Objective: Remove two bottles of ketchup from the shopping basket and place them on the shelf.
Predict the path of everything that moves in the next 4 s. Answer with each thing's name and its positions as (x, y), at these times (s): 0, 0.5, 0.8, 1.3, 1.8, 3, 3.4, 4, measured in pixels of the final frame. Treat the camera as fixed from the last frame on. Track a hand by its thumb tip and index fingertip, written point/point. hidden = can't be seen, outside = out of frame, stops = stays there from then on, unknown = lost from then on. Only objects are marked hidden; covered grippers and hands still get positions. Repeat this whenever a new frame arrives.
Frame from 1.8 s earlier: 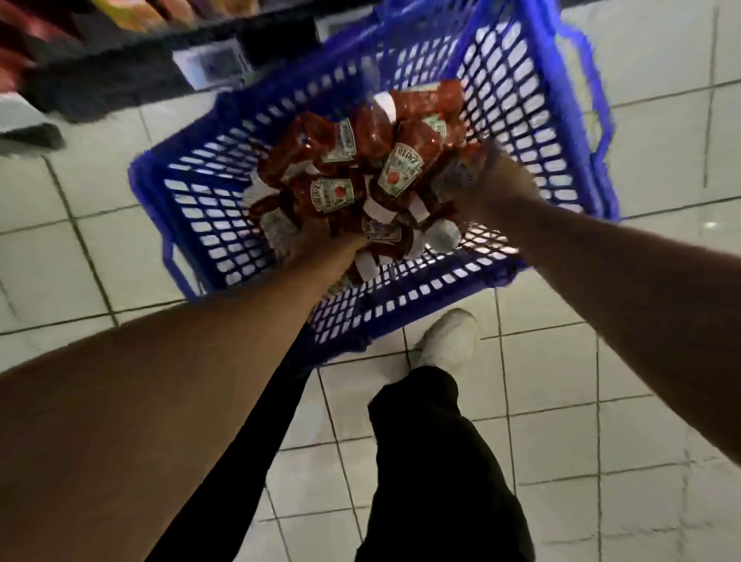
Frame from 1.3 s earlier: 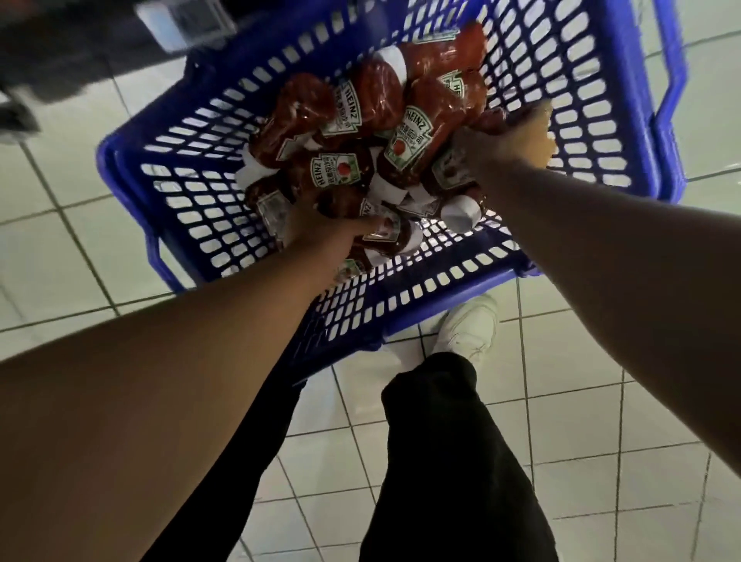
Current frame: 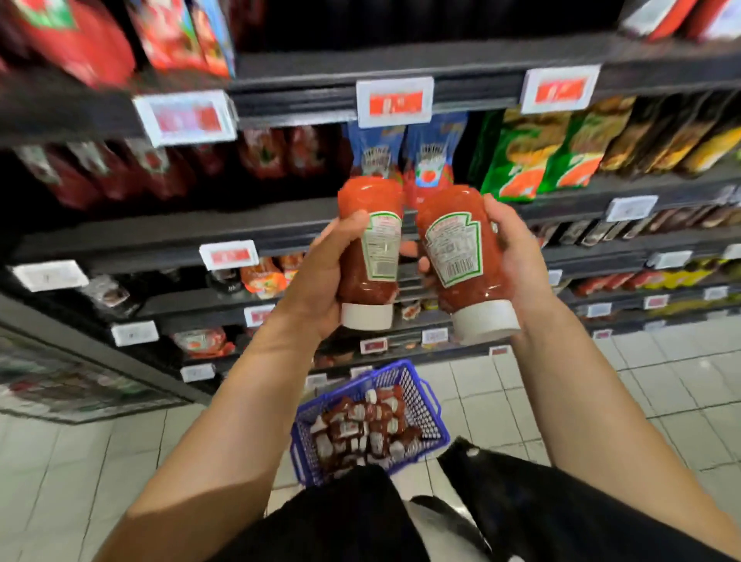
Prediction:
Heinz ketchup bottle with white cap: (370, 250) (360, 72) outside outside outside outside stops
Heinz ketchup bottle with white cap: (465, 261) (499, 49) outside outside outside outside outside outside
left hand: (371, 220)/(393, 233) (384, 42)/(380, 28) outside outside outside outside (487, 26)/outside (443, 7)/outside
right hand: (479, 197)/(417, 227) (465, 34)/(441, 22) outside outside outside outside outside outside

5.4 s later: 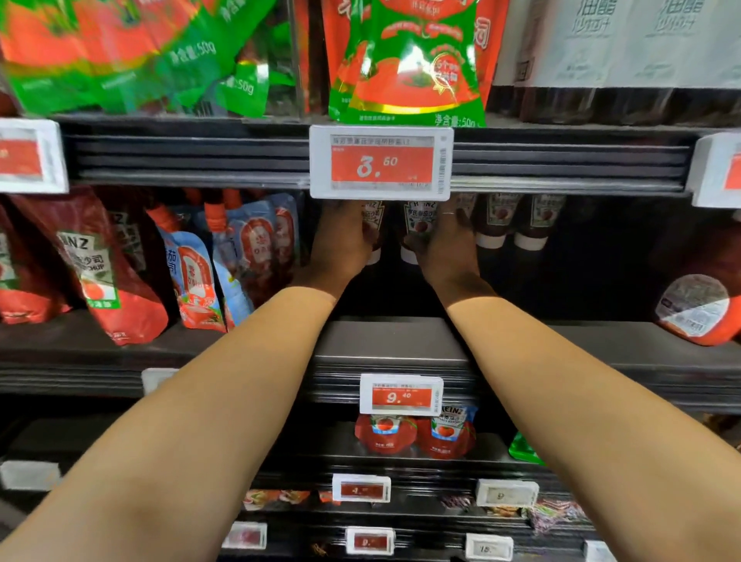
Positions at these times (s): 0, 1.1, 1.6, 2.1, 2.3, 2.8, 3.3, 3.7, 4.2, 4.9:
left hand: (372, 233)/(362, 184) (375, 242)/(346, 209) (351, 286)/(346, 275) (330, 346)/(337, 333) (346, 547)/(355, 530) outside outside outside outside outside
right hand: (411, 239)/(437, 194) (406, 243)/(447, 199) (489, 301)/(503, 292) (554, 481)/(564, 470) outside outside outside outside outside outside

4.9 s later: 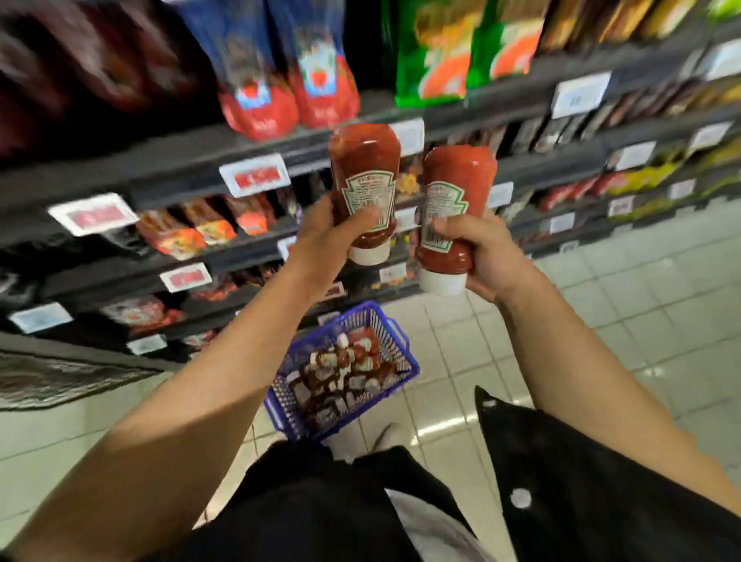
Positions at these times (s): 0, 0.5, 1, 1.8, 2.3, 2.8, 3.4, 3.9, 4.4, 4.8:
Heinz ketchup bottle with white cap: (367, 192) outside outside outside outside outside outside outside stops
Heinz ketchup bottle with white cap: (453, 217) outside outside outside outside outside outside outside outside outside
left hand: (380, 213)/(375, 200) outside outside outside outside outside outside outside outside outside
right hand: (431, 231)/(420, 210) outside outside outside outside outside outside outside outside outside

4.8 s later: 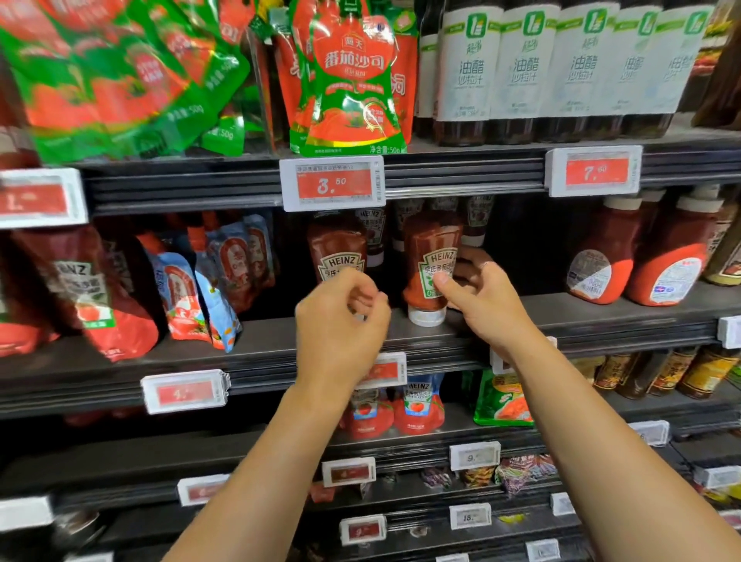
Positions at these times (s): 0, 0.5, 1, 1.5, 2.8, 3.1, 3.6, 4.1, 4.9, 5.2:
Heinz ketchup bottle with white cap: (338, 255) (348, 268) (436, 248) (427, 227) (406, 228) stops
Heinz ketchup bottle with white cap: (431, 267) (400, 264) (477, 247) (460, 228) (445, 225) stops
left hand: (378, 296)/(375, 297) (357, 297)/(321, 248) (437, 268)/(423, 199) (431, 230)/(413, 193) (376, 241)/(307, 224) (374, 244)/(309, 226) (350, 254)/(325, 247) (351, 321)/(352, 312) outside outside
right hand: (434, 277)/(444, 259) (388, 288)/(415, 271) (474, 266)/(505, 210) (467, 233)/(473, 219) (442, 239)/(458, 218) (441, 238)/(457, 218) (453, 250)/(465, 232) (459, 339)/(458, 330) outside outside

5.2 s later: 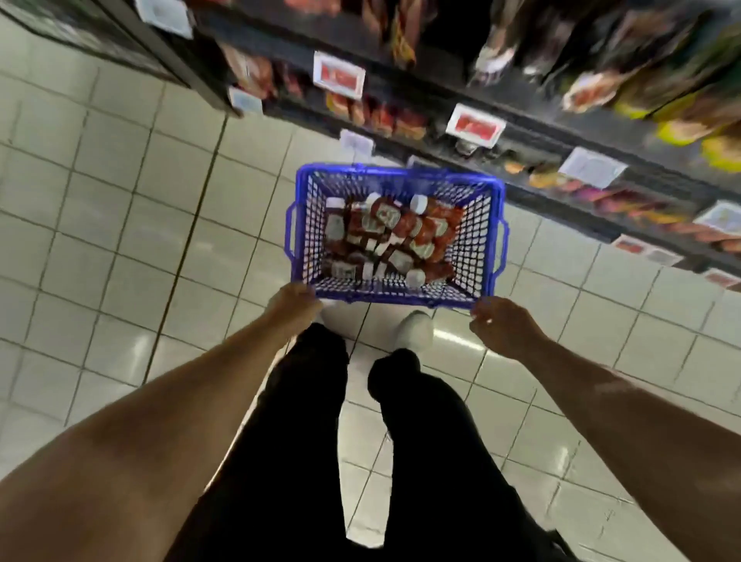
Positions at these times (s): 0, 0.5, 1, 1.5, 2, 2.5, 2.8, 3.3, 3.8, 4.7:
Heinz ketchup bottle with white cap: (346, 270) (356, 267) (363, 265) (379, 157) hidden hidden hidden hidden hidden hidden
Heinz ketchup bottle with white cap: (430, 273) (423, 270) (432, 263) (612, 242) hidden hidden hidden hidden hidden hidden
right hand: (472, 325)/(473, 315) (430, 278)/(424, 262) (421, 274)/(432, 248) (566, 273)/(567, 193) unknown

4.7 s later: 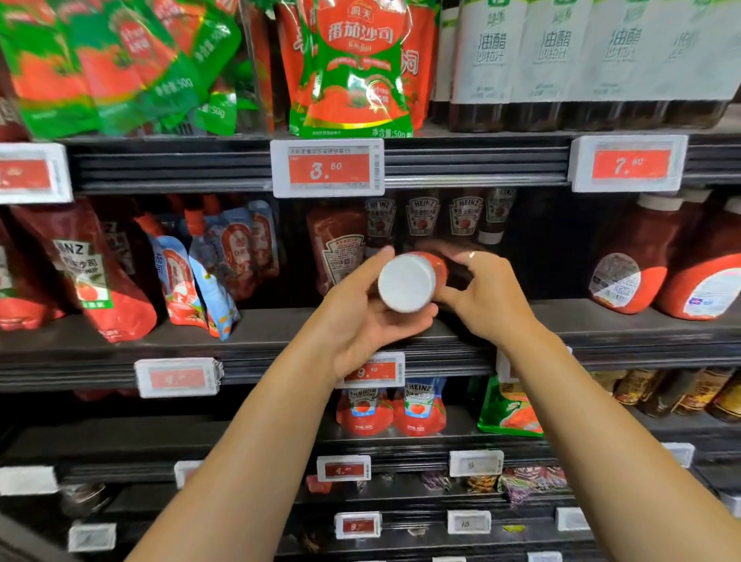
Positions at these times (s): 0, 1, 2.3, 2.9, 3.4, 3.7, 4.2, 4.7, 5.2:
Heinz ketchup bottle with white cap: (339, 250) (339, 250) (339, 250) (339, 252) (343, 259) (357, 264) (360, 262) (412, 251) (429, 242)
Heinz ketchup bottle with white cap: (415, 279) (429, 260) (442, 254) (442, 250) (442, 250) (442, 250) (443, 251) (492, 240) (508, 221)
left hand: (395, 255)/(416, 274) (438, 299)/(414, 276) (387, 285)/(384, 274) (343, 294)/(321, 265) (371, 285)/(351, 263) (372, 287)/(367, 257) (374, 273)/(329, 197) (409, 257)/(408, 198) (426, 246)/(420, 192)
right hand: (424, 291)/(423, 250) (417, 273)/(451, 246) (451, 268)/(462, 244) (353, 302)/(357, 277) (390, 309)/(368, 275) (377, 313)/(373, 263) (453, 248)/(486, 212) (484, 249)/(499, 188) (502, 219)/(515, 200)

